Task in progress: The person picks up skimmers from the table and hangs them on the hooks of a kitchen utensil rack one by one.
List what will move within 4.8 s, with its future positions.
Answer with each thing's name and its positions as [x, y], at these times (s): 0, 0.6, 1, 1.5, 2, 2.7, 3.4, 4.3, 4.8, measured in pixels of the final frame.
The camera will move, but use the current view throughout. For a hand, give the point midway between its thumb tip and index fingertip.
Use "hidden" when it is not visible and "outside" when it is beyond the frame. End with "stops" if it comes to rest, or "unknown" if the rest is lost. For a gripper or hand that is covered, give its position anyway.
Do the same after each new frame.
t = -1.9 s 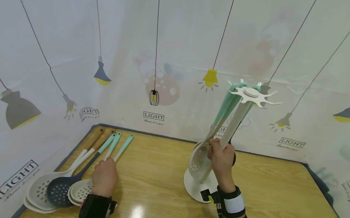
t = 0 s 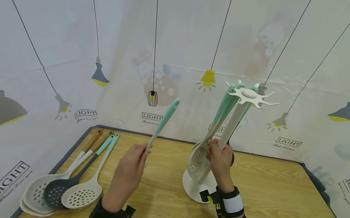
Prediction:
white skimmer with mint handle: [147, 150] [154, 146] [155, 145] [172, 142] [187, 140] [195, 142] [199, 144] [202, 145] [203, 144]
left hand: [152, 147] [157, 148] [159, 151] [174, 149] [187, 148] [194, 151] [198, 153] [200, 155] [200, 155]

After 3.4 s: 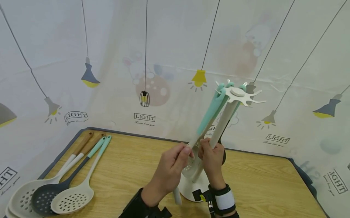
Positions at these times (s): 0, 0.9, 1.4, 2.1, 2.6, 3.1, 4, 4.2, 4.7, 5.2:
left hand: [190, 152] [192, 154] [192, 154] [176, 150] [155, 150] [134, 154] [103, 166] [103, 166] [99, 168] [99, 167]

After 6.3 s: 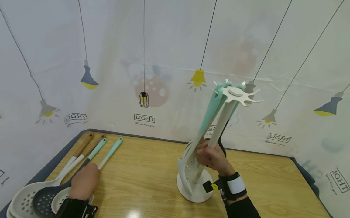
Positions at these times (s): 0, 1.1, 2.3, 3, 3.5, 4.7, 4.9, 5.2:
white skimmer with mint handle: [96, 171] [96, 171] [97, 171] [99, 171] [99, 167] [123, 158] [127, 158] [132, 158]
white utensil rack with hooks: [215, 138] [225, 133] [221, 137] stops
left hand: [101, 170] [103, 170] [103, 170] [105, 169] [107, 164] [131, 156] [134, 156] [140, 155]
right hand: [201, 152] [208, 144] stops

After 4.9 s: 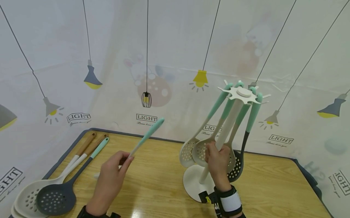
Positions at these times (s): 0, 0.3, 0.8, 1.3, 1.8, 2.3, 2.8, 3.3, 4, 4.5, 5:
white skimmer with mint handle: [129, 157] [134, 157] [144, 151] [150, 153] [155, 145] [165, 140] [177, 136] [185, 136] [188, 139] [192, 140] [197, 142]
left hand: [136, 156] [142, 155] [148, 151] [155, 153] [159, 147] [169, 142] [179, 140] [187, 140] [191, 142] [195, 142] [199, 147]

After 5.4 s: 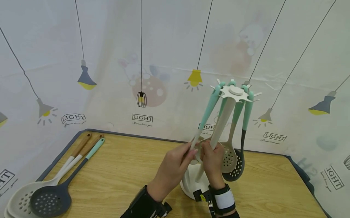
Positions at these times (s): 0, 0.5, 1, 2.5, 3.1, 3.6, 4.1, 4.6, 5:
left hand: [196, 148] [193, 150] [176, 152] [128, 160] [99, 159] [93, 161] [89, 161] [87, 161] [91, 158]

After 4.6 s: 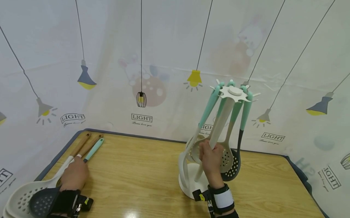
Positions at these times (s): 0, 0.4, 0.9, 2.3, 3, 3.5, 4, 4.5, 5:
dark gray skimmer with mint handle: [73, 174] [74, 173] [76, 171] [113, 165] [127, 161] [135, 163] [143, 163] [152, 160] [158, 156]
left hand: [87, 160] [91, 158] [93, 157] [130, 151] [140, 149] [147, 156] [156, 158] [163, 150] [168, 149]

